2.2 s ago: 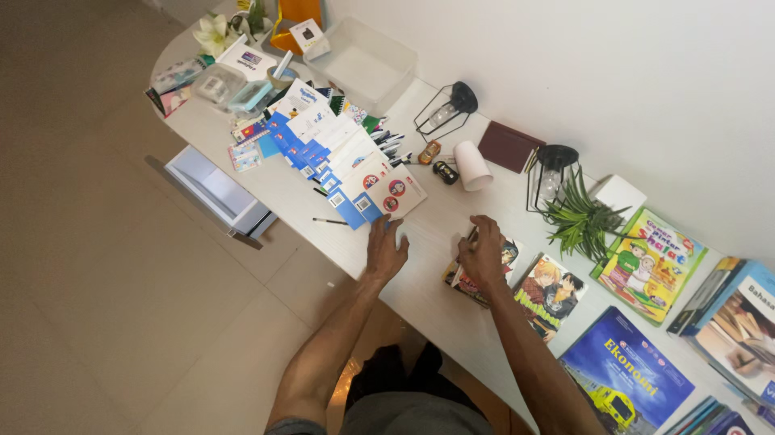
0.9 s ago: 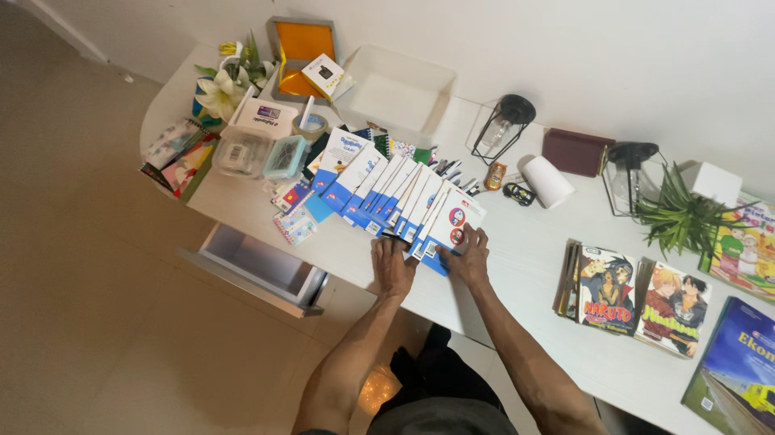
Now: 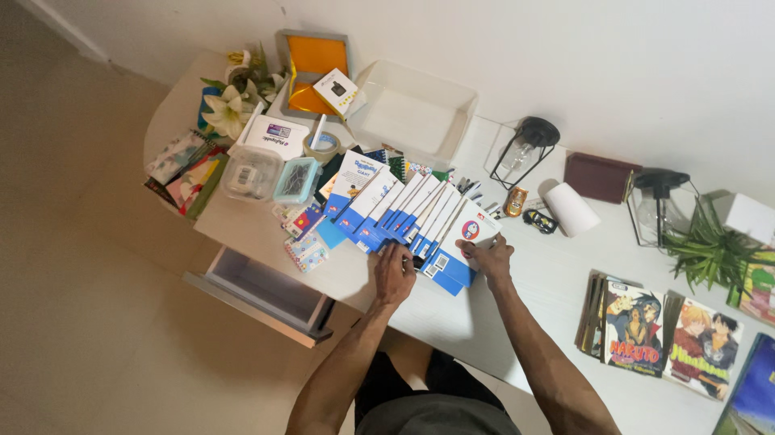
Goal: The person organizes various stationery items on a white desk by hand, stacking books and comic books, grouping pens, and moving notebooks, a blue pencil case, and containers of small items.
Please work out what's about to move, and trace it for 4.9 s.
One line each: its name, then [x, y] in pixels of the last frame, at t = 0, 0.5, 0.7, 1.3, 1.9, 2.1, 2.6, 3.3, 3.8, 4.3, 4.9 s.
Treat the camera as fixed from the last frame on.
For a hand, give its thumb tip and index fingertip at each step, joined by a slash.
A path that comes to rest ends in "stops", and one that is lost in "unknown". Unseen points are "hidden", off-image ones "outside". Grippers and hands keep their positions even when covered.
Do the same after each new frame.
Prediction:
Doraemon comic stack with blue and white Giant cover: [381, 203] [367, 194] [364, 194] [369, 197] [376, 202] [384, 207] [419, 216] [456, 226] [450, 222] [445, 211] [461, 213]
Doraemon comic stack with green cover: [455, 239] [452, 232] [450, 230] [452, 228] [451, 230] [453, 232] [460, 232] [483, 243] [477, 234] [478, 227] [492, 231]
left hand: [407, 260]/[408, 255] [405, 240]/[405, 213] [403, 237]/[395, 209] [367, 200]/[332, 169] [370, 204]/[346, 176] [382, 203]/[381, 191] [428, 204]/[427, 197] [472, 240]/[461, 198] [470, 226]/[448, 190] [465, 211]/[457, 195] [458, 241]/[453, 197]
right hand: [459, 246]/[486, 241] [439, 243]/[471, 242] [421, 248]/[477, 241] [414, 263]/[475, 237] [420, 263]/[473, 238] [421, 264]/[473, 241] [434, 265]/[483, 245] [434, 289]/[495, 249] [437, 269]/[492, 242] [452, 242]/[501, 232] [467, 249]/[505, 240]

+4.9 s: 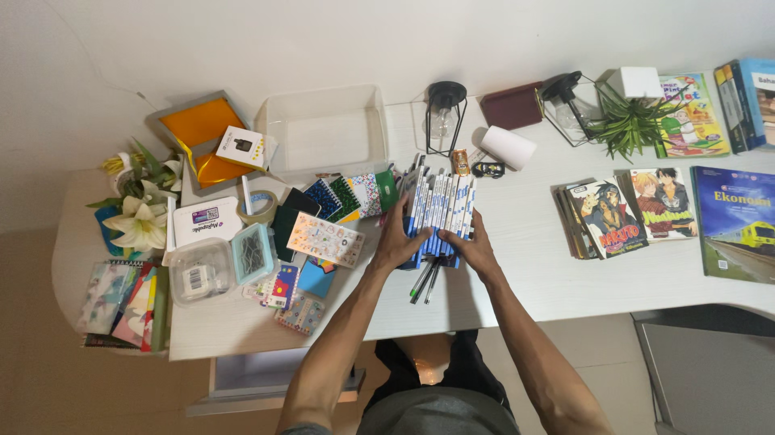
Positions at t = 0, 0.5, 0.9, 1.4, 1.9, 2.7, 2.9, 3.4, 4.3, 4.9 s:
Doraemon comic stack with blue and white Giant cover: [427, 209] [424, 215] [428, 212] [415, 201] [412, 205] [511, 229] [514, 238] [514, 244] [521, 251] [520, 248]
Doraemon comic stack with green cover: [459, 209] [456, 216] [457, 212] [457, 214] [473, 209] [545, 243] [547, 252] [552, 248] [551, 259] [553, 256]
left hand: [432, 231]/[404, 194] [421, 271]/[402, 202] [444, 266]/[407, 194] [426, 233]/[383, 189] [422, 228]/[393, 210] [515, 259]/[492, 232] [513, 272]/[490, 240] [520, 275]/[505, 237] [508, 292]/[513, 216] [515, 297]/[520, 220]
right hand: [443, 234]/[467, 207] [441, 234]/[461, 208] [442, 235]/[453, 214] [445, 237]/[457, 218] [471, 229]/[492, 211] [519, 270]/[555, 262] [517, 279]/[557, 265] [519, 272]/[542, 262] [523, 296]/[548, 236] [520, 298]/[540, 237]

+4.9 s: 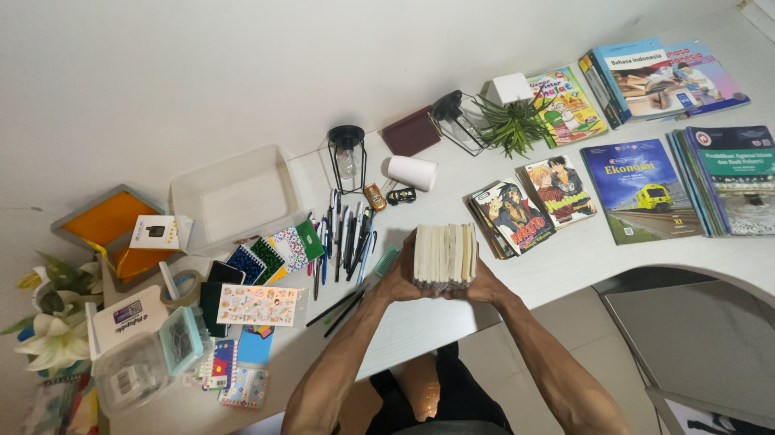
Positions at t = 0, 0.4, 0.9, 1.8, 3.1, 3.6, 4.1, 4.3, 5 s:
Doraemon comic stack with blue and white Giant cover: [432, 255] [418, 273] [407, 281] [413, 284] [418, 298] [424, 307] [421, 309] [418, 310] [405, 310]
Doraemon comic stack with green cover: [463, 254] [449, 270] [442, 276] [453, 276] [470, 277] stops
left hand: [441, 302]/[425, 229] [429, 280]/[422, 246] [418, 277]/[411, 269] [431, 295]/[399, 252] [438, 319]/[406, 277] [457, 331]/[424, 275] [421, 304]/[408, 279] [415, 306]/[380, 289] [389, 300]/[383, 286]
right hand: [445, 302]/[449, 240] [439, 288]/[456, 237] [423, 268]/[452, 263] [441, 278]/[453, 267] [482, 292]/[487, 267] [461, 313]/[464, 290] [462, 314]/[462, 296] [454, 310]/[457, 299] [409, 330]/[434, 288]

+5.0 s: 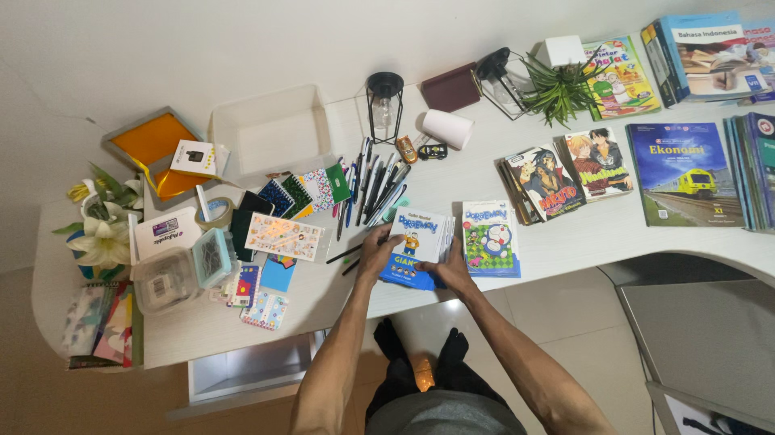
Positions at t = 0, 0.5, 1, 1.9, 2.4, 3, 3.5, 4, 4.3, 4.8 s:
Doraemon comic stack with blue and white Giant cover: [415, 248] [407, 240] [411, 238] [421, 237] [417, 229] stops
sticker sheet: [285, 237] [285, 237] [285, 237] [293, 233] [310, 236] [308, 233] [309, 234] [302, 237] [296, 236] [317, 222]
bunch of pens: [373, 186] [373, 186] [373, 186] [367, 185] [374, 166] [368, 161] stops
left hand: [402, 236]/[398, 225] [401, 228]/[386, 210] [367, 269]/[365, 256] [354, 243]/[348, 229] [368, 208]/[362, 197] [357, 224]/[356, 215] [371, 226]/[367, 202] [325, 261]/[322, 242] [317, 261]/[315, 243] [347, 244]/[338, 220]
right hand: [417, 266]/[447, 233] [411, 253]/[452, 212] [386, 266]/[385, 219] [395, 275]/[387, 264] [398, 278]/[387, 262] [399, 276]/[389, 263] [401, 276]/[391, 263] [357, 275]/[353, 247] [356, 250]/[355, 228] [365, 220]/[368, 192]

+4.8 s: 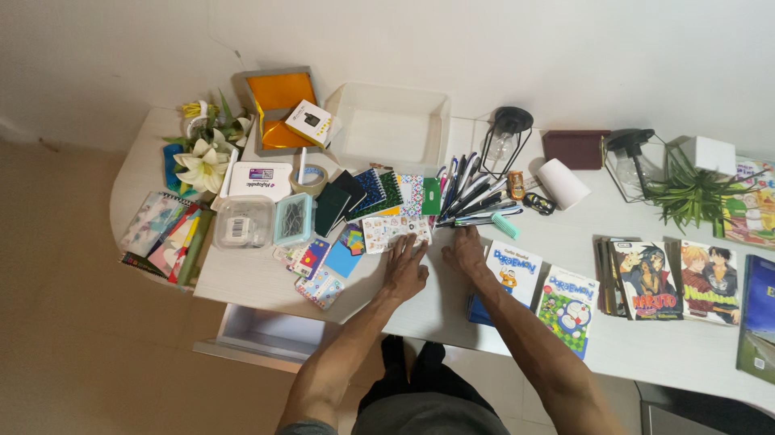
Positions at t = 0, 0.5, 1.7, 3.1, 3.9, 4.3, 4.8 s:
stack of small spiral notebooks: [385, 192] [385, 192] [387, 194] [446, 206] [441, 262] stops
dark green pocket notebook: [329, 208] [329, 208] [336, 197] [403, 235] [431, 277] stops
left hand: [425, 269]/[425, 242] [419, 264]/[422, 246] [333, 224]/[332, 181] [408, 235]/[411, 173] [426, 284]/[424, 231] [428, 283]/[431, 240] [425, 284]/[432, 250]
right hand: [445, 250]/[459, 224] [448, 239]/[463, 215] [412, 204]/[434, 209] [439, 216]/[461, 209] [430, 288]/[466, 247] [434, 295]/[463, 254] [434, 292]/[465, 260]

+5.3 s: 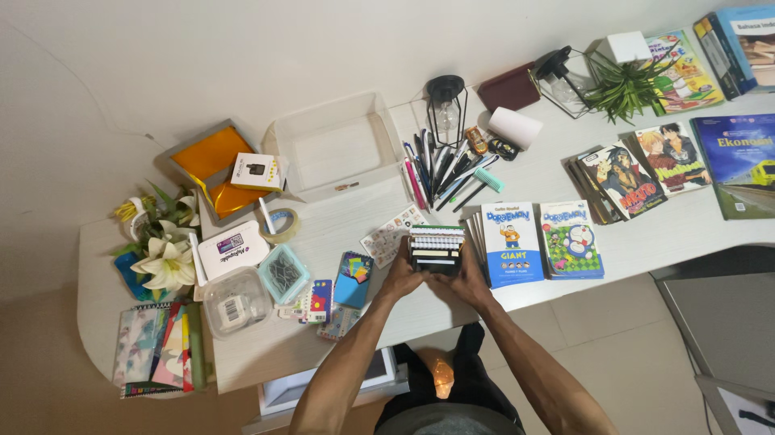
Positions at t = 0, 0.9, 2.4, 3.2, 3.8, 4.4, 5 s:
dark green pocket notebook: [435, 262] [437, 261] [433, 246] [462, 228] [434, 244] [437, 253] [453, 256]
blue notepad with colorful top: [352, 279] [356, 267] [378, 249] [407, 251] hidden hidden hidden
left hand: [433, 272]/[421, 239] [373, 272]/[344, 241] [364, 253]/[363, 242] [393, 240]/[395, 229] [412, 237]/[410, 227] [422, 249]/[403, 237] [422, 263]/[397, 244]
right hand: [432, 278]/[450, 234] [439, 273]/[435, 251] [419, 264]/[456, 228] [443, 239]/[481, 215] [421, 265]/[459, 225] [434, 250]/[460, 240] [452, 253]/[453, 246]

